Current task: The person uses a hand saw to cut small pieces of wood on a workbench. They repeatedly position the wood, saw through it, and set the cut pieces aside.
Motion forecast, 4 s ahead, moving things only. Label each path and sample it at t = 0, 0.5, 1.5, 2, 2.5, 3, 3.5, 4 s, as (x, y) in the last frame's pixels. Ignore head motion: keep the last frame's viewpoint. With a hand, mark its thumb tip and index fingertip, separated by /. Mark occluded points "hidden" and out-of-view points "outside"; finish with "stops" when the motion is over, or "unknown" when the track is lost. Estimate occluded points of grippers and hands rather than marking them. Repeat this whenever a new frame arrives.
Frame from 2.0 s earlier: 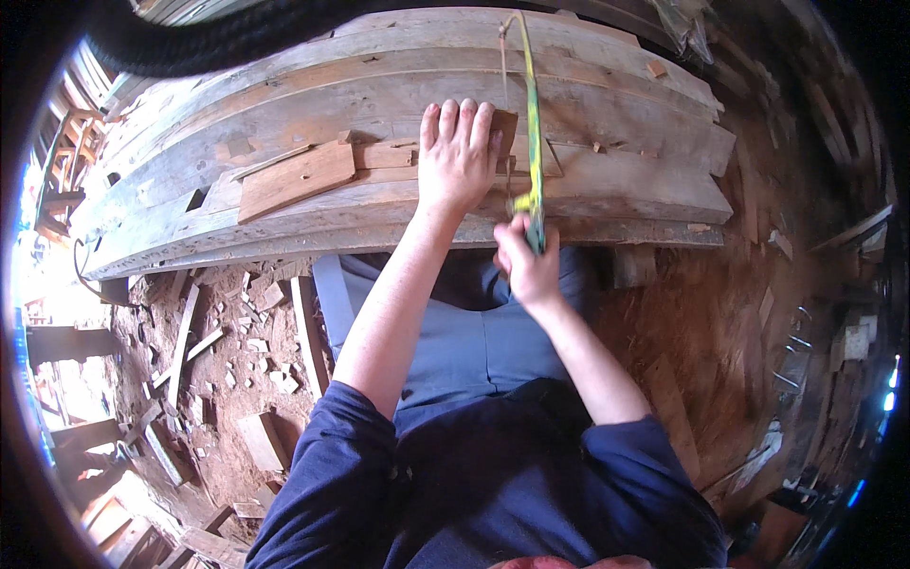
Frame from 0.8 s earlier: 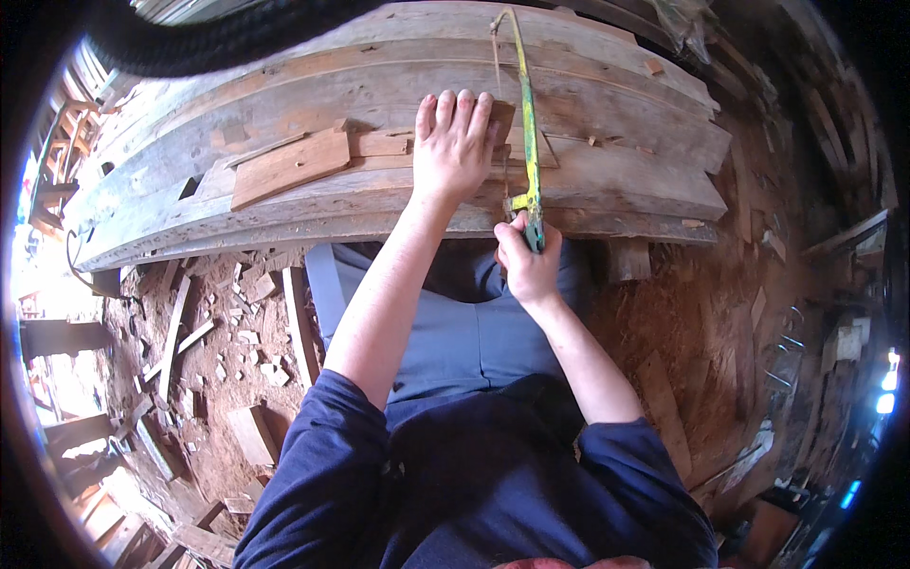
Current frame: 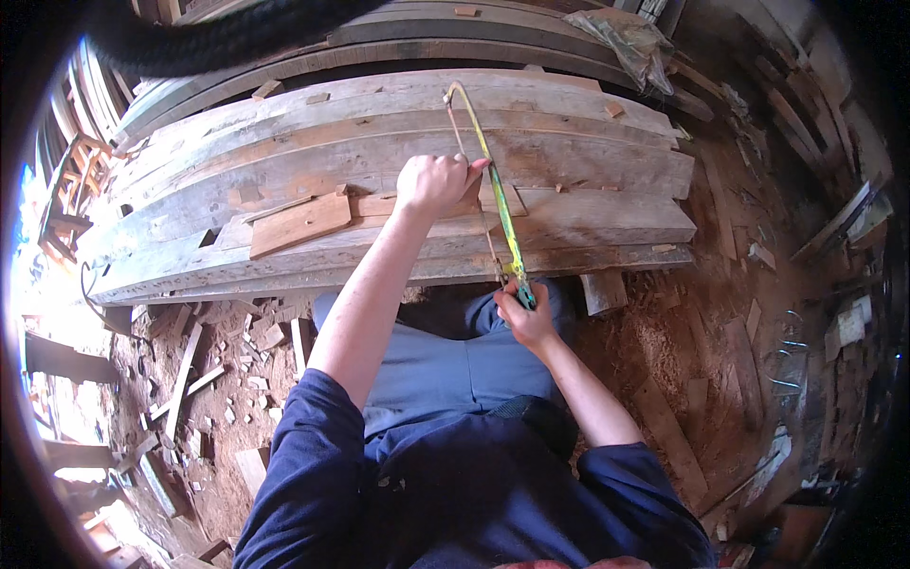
yellow-green hacksaw: (498, 192) (542, 204) (600, 242) (592, 233) (572, 221) (541, 227) (553, 241) (589, 225)
small notched wooden board: (464, 196) (500, 206) (467, 308) (466, 205) (473, 237) (471, 242) (494, 255) (544, 245)
left hand: (479, 162)/(453, 178) (503, 169)/(481, 195) (471, 296)/(461, 284) (452, 231)/(459, 187) (466, 247)/(484, 213) (493, 270)/(464, 207) (506, 286)/(489, 218) (549, 278)/(542, 216)
right hand: (495, 294)/(508, 302) (533, 313)/(549, 320) (597, 335)/(614, 346) (590, 339)/(607, 352) (562, 337)/(583, 349) (539, 332)/(560, 346) (540, 334)/(559, 354) (562, 325)/(575, 341)

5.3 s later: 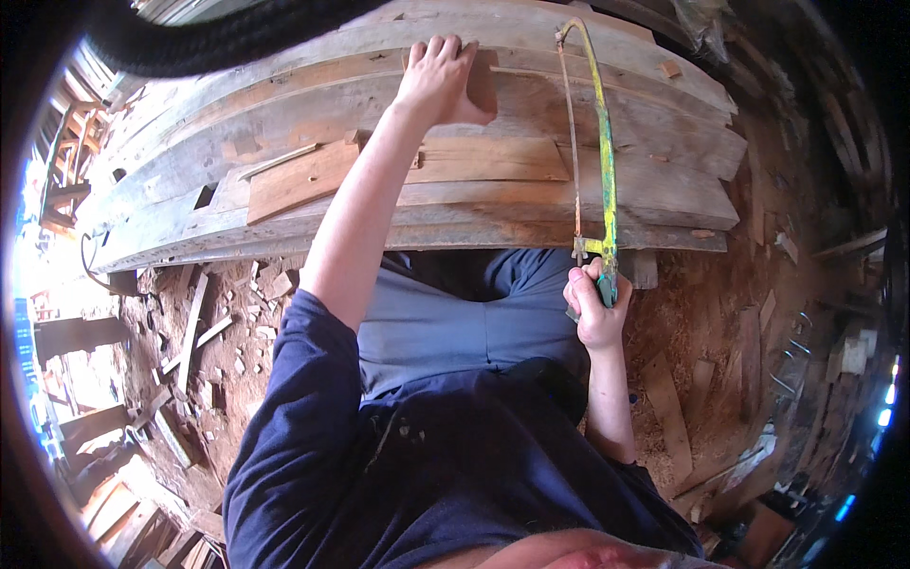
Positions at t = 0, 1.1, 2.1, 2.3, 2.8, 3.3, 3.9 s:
yellow-green hacksaw: (606, 156) (536, 79) (535, 82) (523, 76) (515, 80) (528, 70) (530, 63)
small notched wooden board: (469, 85) (472, 88) (446, 53) (448, 51) (461, 43) (454, 44) (444, 47)
left hand: (483, 116)/(470, 43) (489, 82)/(462, 50) (474, 41)/(437, 36) (473, 38)/(439, 29) (461, 49)/(442, 34) (472, 42)/(458, 25) (461, 44)/(437, 24)
right hand: (575, 268)/(584, 292) (523, 155)/(540, 178) (509, 138)/(522, 157) (497, 132)/(512, 151) (491, 135)/(501, 155) (500, 120)/(510, 137) (506, 120)/(516, 136)

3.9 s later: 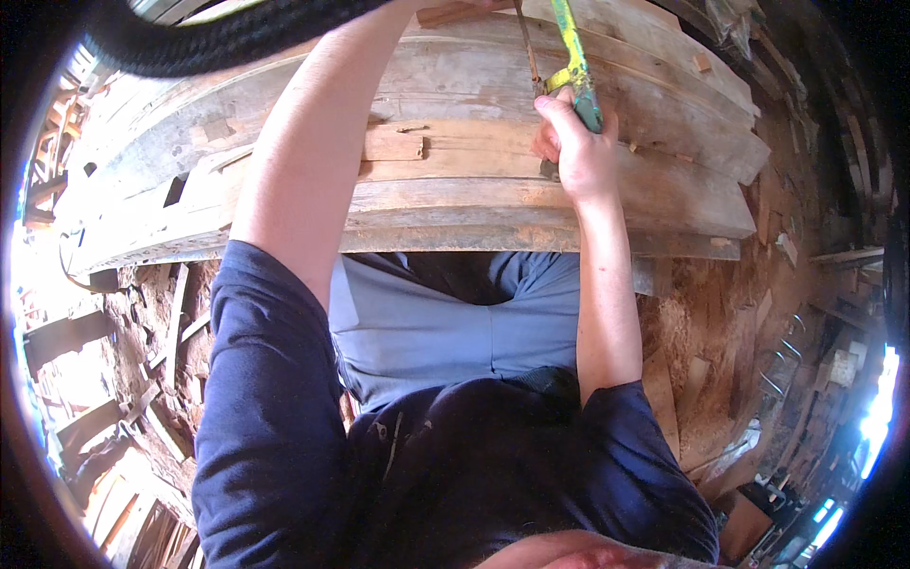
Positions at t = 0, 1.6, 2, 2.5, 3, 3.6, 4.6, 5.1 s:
yellow-green hacksaw: (572, 43) (576, 91) (580, 96) (579, 126) (658, 81) (620, 82) (617, 96) (616, 102)
small notched wooden board: (458, 11) (488, 31) (482, 26) (484, 23) (480, 65) (505, 174) (491, 166) (484, 163)
left hand: (480, 9)/outside (498, 37)/(467, 9) (498, 33)/(461, 4) (490, 29)/(453, 0) (481, 73)/(480, 57) (536, 203)/(506, 166) (160, 442)/(409, 321) outside
right hand: (536, 107)/(546, 128) (546, 169)/(555, 196) (551, 173)/(561, 198) (550, 221)/(560, 246) (629, 156)/(633, 174) (598, 147)/(630, 169) (601, 144)/(629, 167) (595, 141)/(619, 165)

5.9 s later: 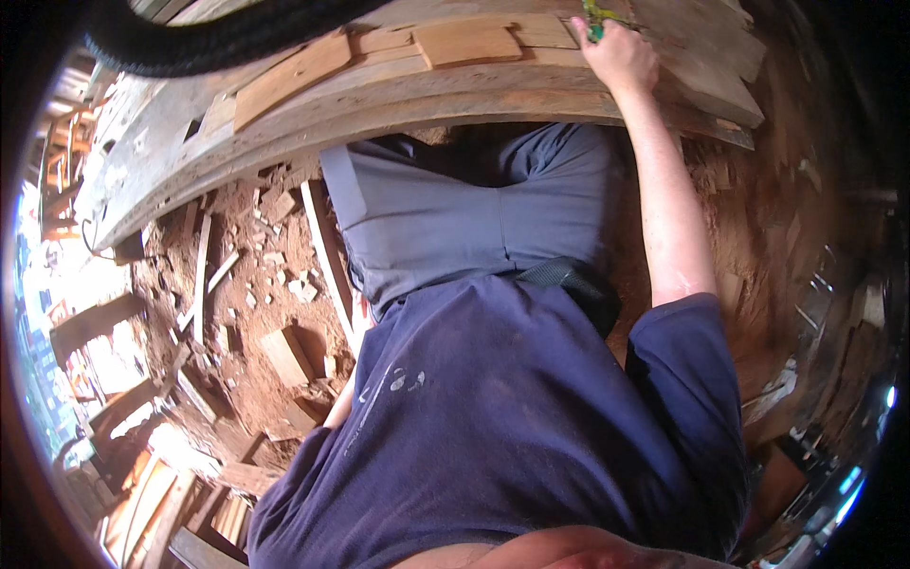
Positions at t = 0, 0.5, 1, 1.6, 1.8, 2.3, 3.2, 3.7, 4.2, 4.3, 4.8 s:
yellow-green hacksaw: (593, 11) outside outside outside outside outside outside outside outside stops
left hand: (373, 299)/(361, 279) (397, 332)/(374, 308) (376, 328)/(351, 307) (372, 321)/(347, 305) (380, 324)/(347, 307) (381, 323)/(354, 309) (377, 321)/(354, 306) (372, 319)/(348, 303) (371, 316)/(345, 301) (368, 315)/(345, 300) (363, 318)/(341, 301)
right hand: (574, 23)/(605, 39) (580, 21)/(617, 38) (585, 24)/(625, 41) (589, 22)/(626, 37) (595, 24)/(631, 42) (608, 29)/(643, 48) (604, 27)/(637, 41) (591, 24)/(627, 43) (585, 23)/(619, 40) (584, 24)/(617, 40) (577, 22)/(608, 43)

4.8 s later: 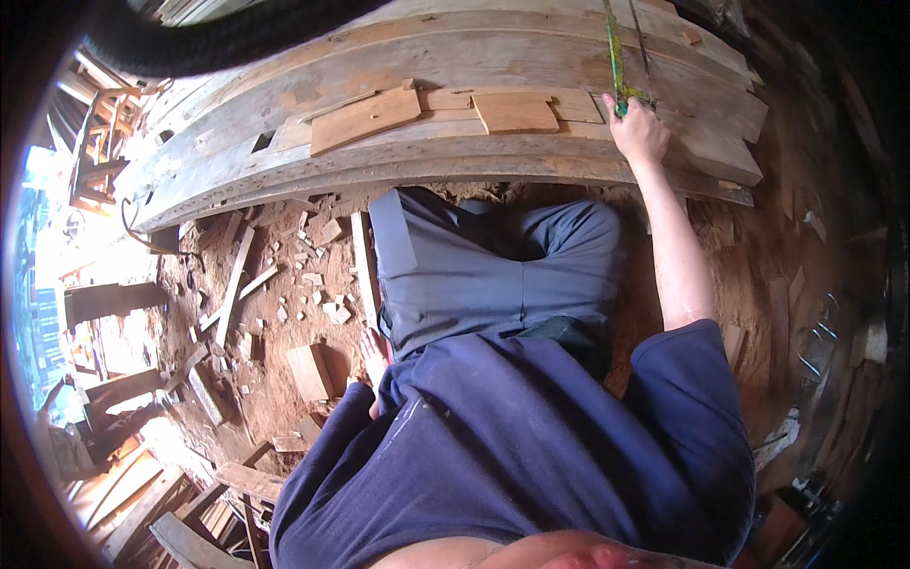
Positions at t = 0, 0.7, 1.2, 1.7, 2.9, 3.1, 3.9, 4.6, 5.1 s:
yellow-green hacksaw: (616, 54) (614, 57) (614, 69) (613, 83) (646, 69) (624, 70) (567, 101) (567, 106) (570, 118)
small notched wooden board: (515, 112) (515, 112) (515, 112) (508, 102) (535, 101) stops
left hand: (386, 348)/(368, 329) (361, 310)/(345, 300) (511, 138)/(506, 93) (507, 105)/(500, 90) (549, 70)/(522, 82) (547, 71)/(523, 84) (535, 58)/(515, 81) stops
right hand: (605, 98)/(629, 115) (603, 98)/(627, 114) (602, 97)/(626, 113) (599, 98)/(622, 113) (620, 111)/(620, 129) (596, 128)/(604, 147) (539, 170)/(555, 189) (553, 197)/(565, 211) (544, 209)/(556, 224)

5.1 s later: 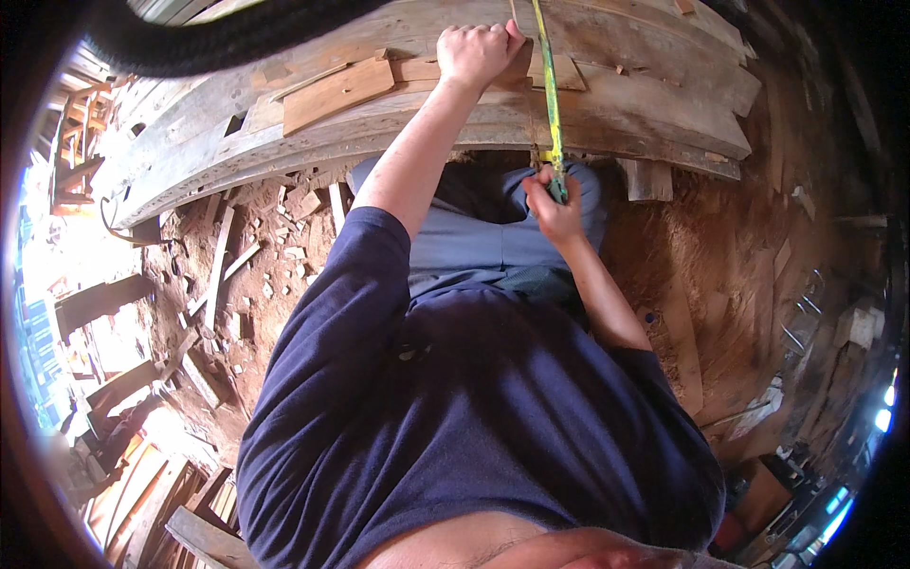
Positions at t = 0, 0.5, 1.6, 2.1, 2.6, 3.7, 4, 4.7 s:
yellow-green hacksaw: (550, 85) (550, 97) (550, 96) (557, 99) (562, 108) (548, 87) stops
right hand: (523, 177)/(535, 192) (527, 182)/(539, 195) (532, 174)/(546, 189) (540, 183)/(553, 197) (534, 179)/(548, 196) (518, 164)/(525, 177) (538, 164)/(550, 176) (523, 159)/(537, 174)

